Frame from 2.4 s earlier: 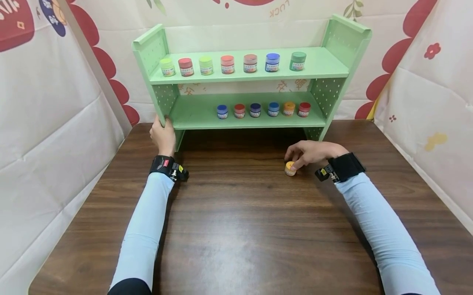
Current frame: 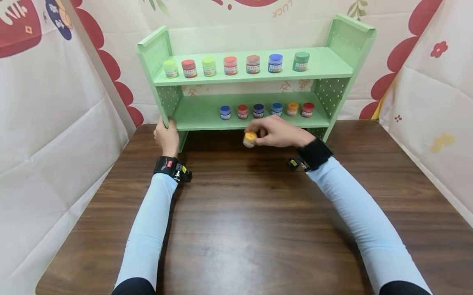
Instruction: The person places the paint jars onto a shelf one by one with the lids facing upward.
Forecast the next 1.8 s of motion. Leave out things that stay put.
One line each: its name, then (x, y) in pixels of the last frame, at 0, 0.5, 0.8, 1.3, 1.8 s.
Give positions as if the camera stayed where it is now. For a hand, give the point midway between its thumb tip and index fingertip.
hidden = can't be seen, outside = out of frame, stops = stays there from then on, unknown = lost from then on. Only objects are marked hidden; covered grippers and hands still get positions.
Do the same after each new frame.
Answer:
small paint jar with yellow-orange lid: (250, 139) (213, 115) (211, 113) stops
right hand: (257, 137) (218, 114) (216, 112) (214, 111) (217, 108)

